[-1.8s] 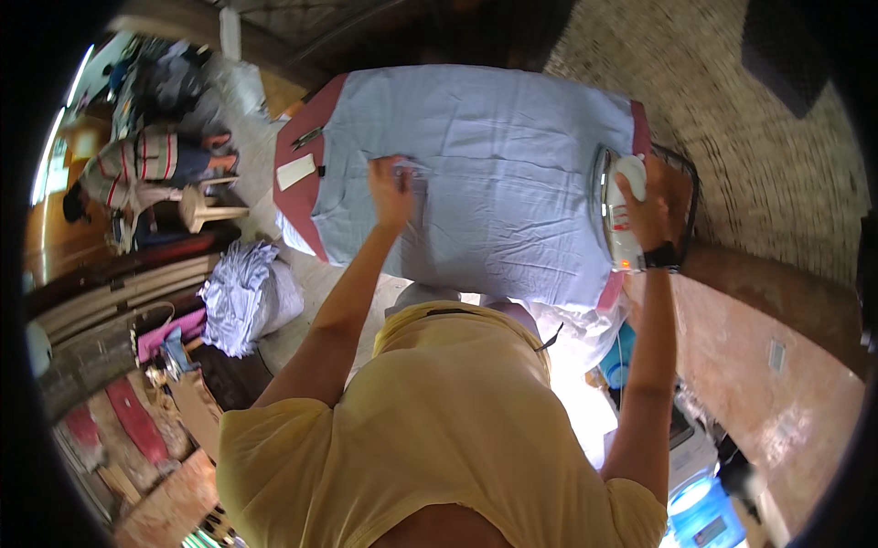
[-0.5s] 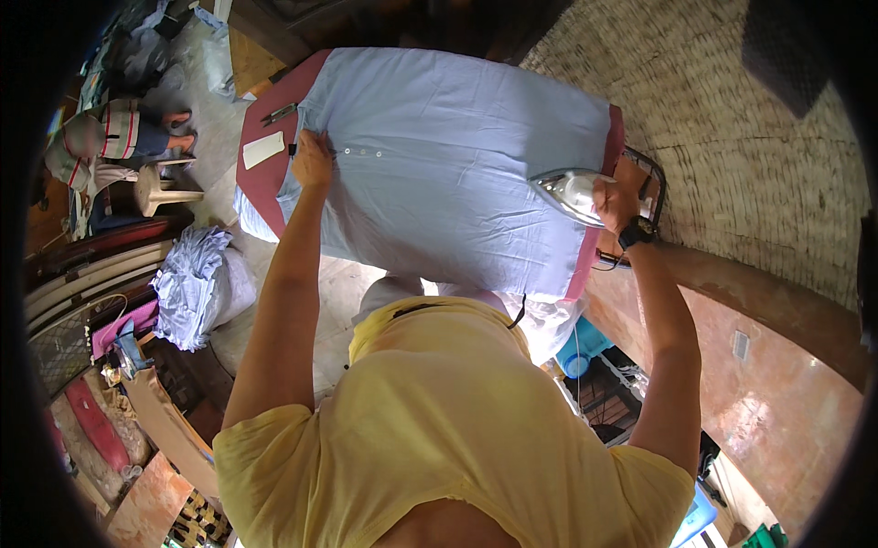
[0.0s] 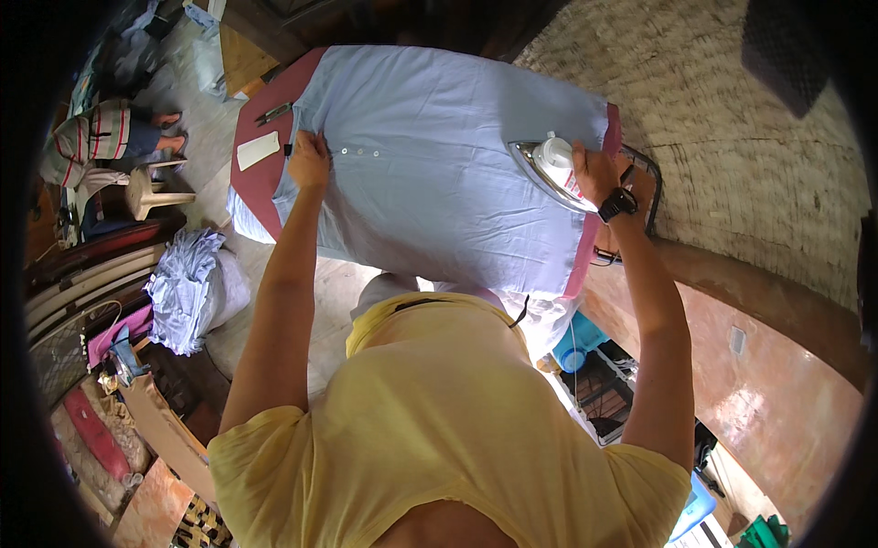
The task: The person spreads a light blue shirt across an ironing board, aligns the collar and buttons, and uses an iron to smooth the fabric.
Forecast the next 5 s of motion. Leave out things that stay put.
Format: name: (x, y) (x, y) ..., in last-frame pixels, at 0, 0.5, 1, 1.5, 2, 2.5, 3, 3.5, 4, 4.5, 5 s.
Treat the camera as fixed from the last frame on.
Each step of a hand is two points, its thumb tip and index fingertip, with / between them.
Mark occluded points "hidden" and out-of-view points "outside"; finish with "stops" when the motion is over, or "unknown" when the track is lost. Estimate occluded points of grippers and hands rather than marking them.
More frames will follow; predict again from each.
white and chrome clothes iron: (562, 173) (525, 175) (507, 175) (453, 177) (432, 166) (491, 180) (538, 195) (477, 168) (399, 143) (349, 119) (342, 119)
light blue buttoned shirt: (447, 167) (440, 163) (434, 159) (433, 156) (448, 154) (446, 160) (444, 160) (431, 155) (418, 170) (419, 167) (408, 169)
left hand: (321, 134)/(309, 141) (314, 134)/(304, 140) (315, 135)/(304, 141) (317, 133)/(306, 139) (312, 136)/(301, 143) (312, 135)/(301, 143) (308, 136)/(299, 144) (311, 134)/(299, 143) (314, 132)/(303, 139) (310, 142)/(305, 138) (310, 159)/(295, 157)
right hand: (569, 144)/(575, 163) (502, 184)/(527, 165) (487, 191)/(511, 168) (434, 189)/(462, 169) (405, 177)/(435, 162) (469, 200)/(490, 176) (522, 207)/(546, 194) (461, 186)/(482, 159) (383, 155)/(410, 133) (332, 133)/(357, 107) (333, 136)/(348, 108)

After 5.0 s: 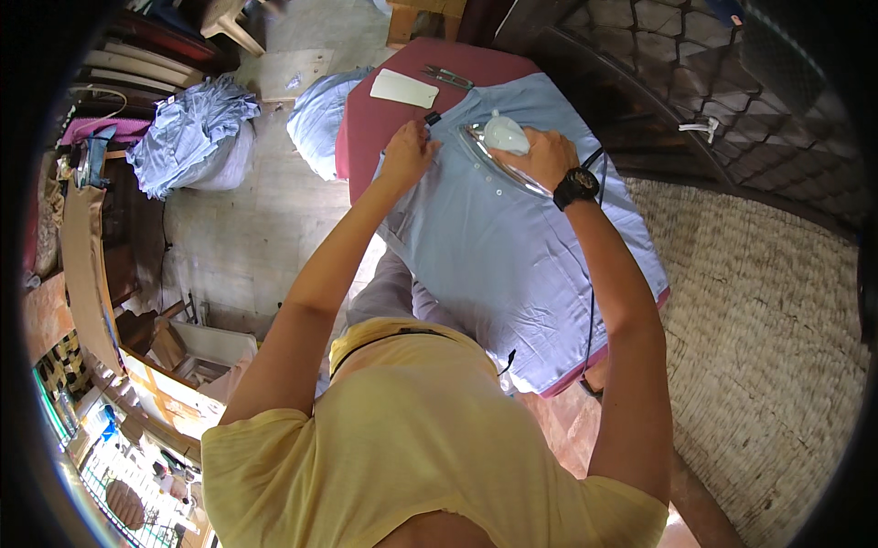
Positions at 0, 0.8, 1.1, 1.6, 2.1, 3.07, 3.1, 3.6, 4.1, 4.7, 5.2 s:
white and chrome clothes iron: (510, 151) (472, 209) (456, 210) (447, 205) (464, 242) (464, 245) (462, 243) (462, 238) (552, 282) (549, 273) (533, 241)
left hand: (436, 142)/(424, 128) (435, 146)/(433, 142) (429, 141)/(434, 138) (427, 137)/(423, 131) (448, 144)/(441, 130) (468, 174)/(490, 157) (468, 176)/(490, 160) (465, 174)/(488, 162) (441, 149)/(438, 135) (465, 133)/(451, 124) (458, 128)/(445, 123)
right hand: (494, 160)/(519, 145) (464, 185)/(487, 203) (438, 187)/(456, 204) (432, 178)/(438, 199) (452, 222)/(451, 241) (467, 222)/(467, 233) (467, 222)/(466, 233) (467, 217)/(466, 228) (572, 266)/(557, 281) (531, 278)/(550, 270) (511, 246)/(532, 239)

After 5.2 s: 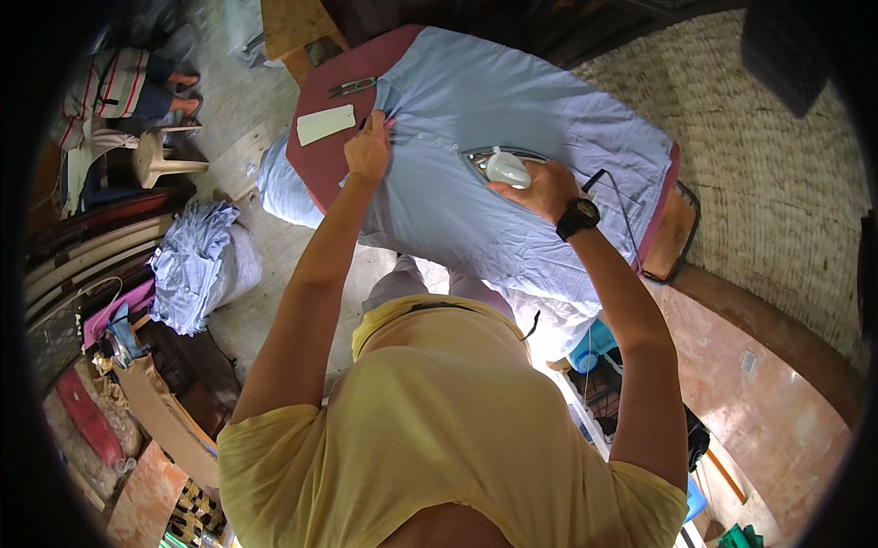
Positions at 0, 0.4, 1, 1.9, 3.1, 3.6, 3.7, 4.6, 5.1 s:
white and chrome clothes iron: (514, 174) (500, 170) (497, 170) (599, 212) (566, 187) (550, 176) (541, 180) (673, 262) (669, 242)
light blue buttoned shirt: (508, 167) (506, 166) (512, 164) (515, 169) (512, 166) (510, 165) (511, 167) (531, 175) (531, 175)
left hand: (393, 120)/(379, 124) (392, 119)/(379, 122) (392, 120)/(379, 122) (387, 119)/(373, 122) (388, 119)/(374, 124) (387, 118)/(375, 123) (389, 118)/(375, 122) (422, 127)/(406, 116) (593, 216)/(605, 210)
right hand: (496, 190)/(515, 173) (482, 192)/(501, 169) (474, 191)/(492, 169) (586, 222)/(603, 209) (551, 200)/(569, 184) (529, 189)/(547, 175) (523, 197)/(542, 178) (684, 234)/(682, 252) (684, 217)/(686, 233)

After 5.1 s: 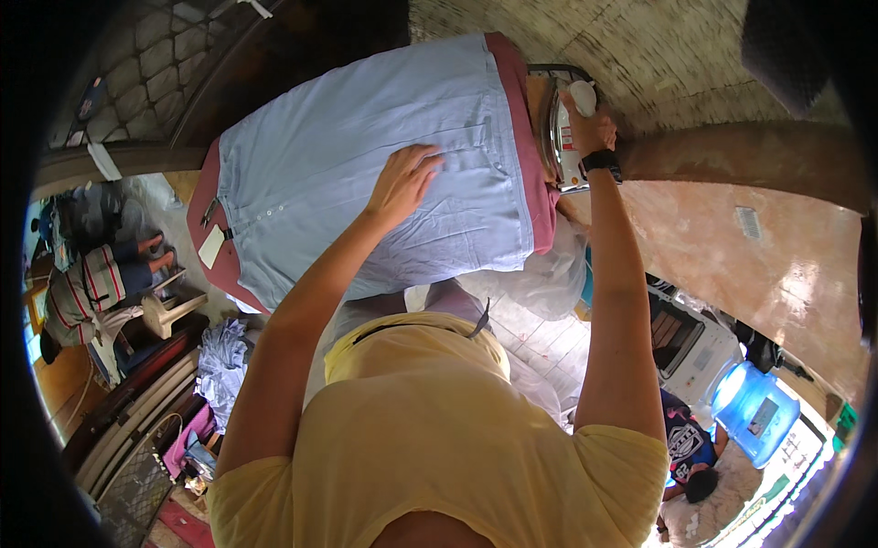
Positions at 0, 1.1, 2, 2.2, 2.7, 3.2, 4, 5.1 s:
white and chrome clothes iron: (576, 133) (576, 137) (576, 137) (576, 137) (576, 137) (576, 137) (594, 148) (499, 180)
left hand: (434, 174)/(441, 160) (487, 146)/(498, 141) (485, 184)/(492, 156) (490, 197)/(497, 162) (496, 165)/(503, 153) (503, 157)/(502, 140) (490, 148)/(505, 135) (450, 169)/(460, 155)
right hand: (561, 96)/(591, 111) (511, 193)/(514, 190) (504, 171)/(503, 154) (508, 167)/(508, 154) (507, 158)/(507, 139) (514, 158)/(515, 133) (594, 106)/(624, 123) (493, 150)/(528, 154)

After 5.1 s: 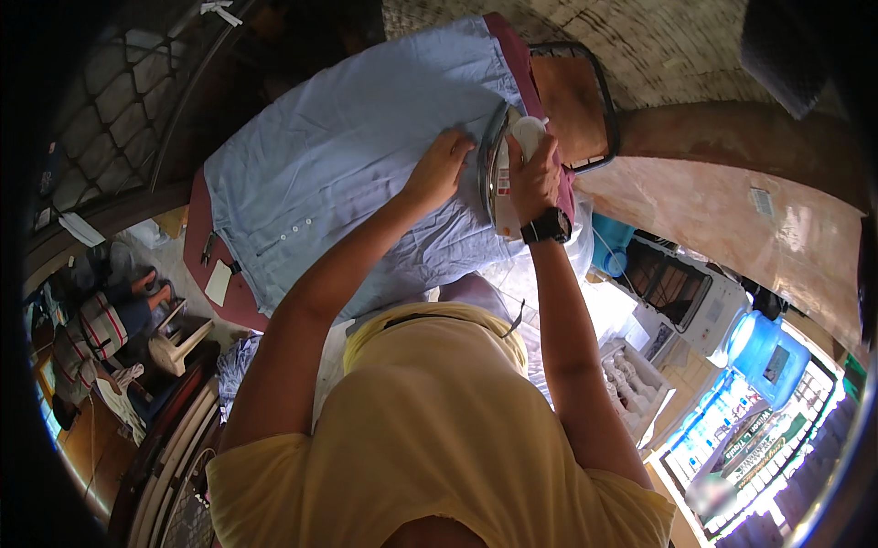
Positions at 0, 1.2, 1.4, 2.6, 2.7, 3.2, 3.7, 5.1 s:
white and chrome clothes iron: (516, 170) (565, 136) (549, 132) (526, 132) (524, 133) (514, 135) (507, 137) (498, 143)
left hand: (463, 163)/(473, 148) (256, 235)/(250, 245) (253, 232)/(250, 247) (245, 241)/(242, 254) stops
right hand: (510, 141)/(544, 142) (556, 147)/(563, 118) (543, 145)/(547, 113) (526, 149)/(526, 123) (525, 149)/(525, 124) (516, 152)/(516, 126) (508, 153)/(505, 127) (495, 158)/(495, 131)

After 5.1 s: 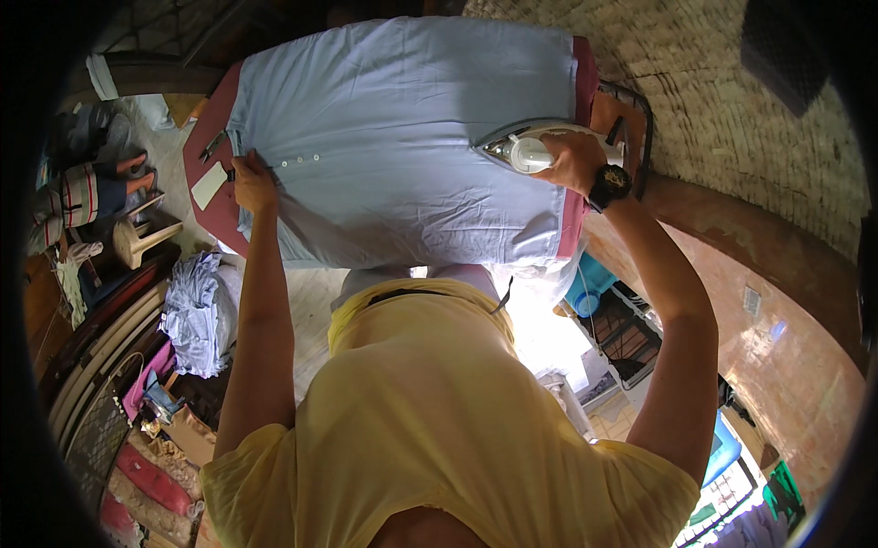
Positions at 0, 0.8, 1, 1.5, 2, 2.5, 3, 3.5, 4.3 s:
white and chrome clothes iron: (536, 153) (539, 147) (538, 149) (606, 148) (617, 151) (625, 160) (633, 167) stops
light blue buttoned shirt: (409, 142) (409, 145) (409, 145) (409, 144) (411, 145) (411, 145) (398, 138) (399, 138) (391, 117)
left hand: (253, 151)/(246, 163) (254, 151)/(247, 162) (254, 151)/(248, 163) (255, 153)/(244, 162) (427, 189)/(424, 176) (382, 179)/(379, 167) (249, 111)/(232, 108) (235, 117)/(228, 112) (236, 113)/(216, 97)
right hand: (529, 166)/(539, 142) (529, 161)/(539, 137) (528, 165)/(538, 140) (593, 118)/(612, 115) (615, 112)/(630, 130) (630, 126)/(655, 146) (558, 105)/(578, 98) (561, 106)/(587, 106) (574, 94)/(592, 92)

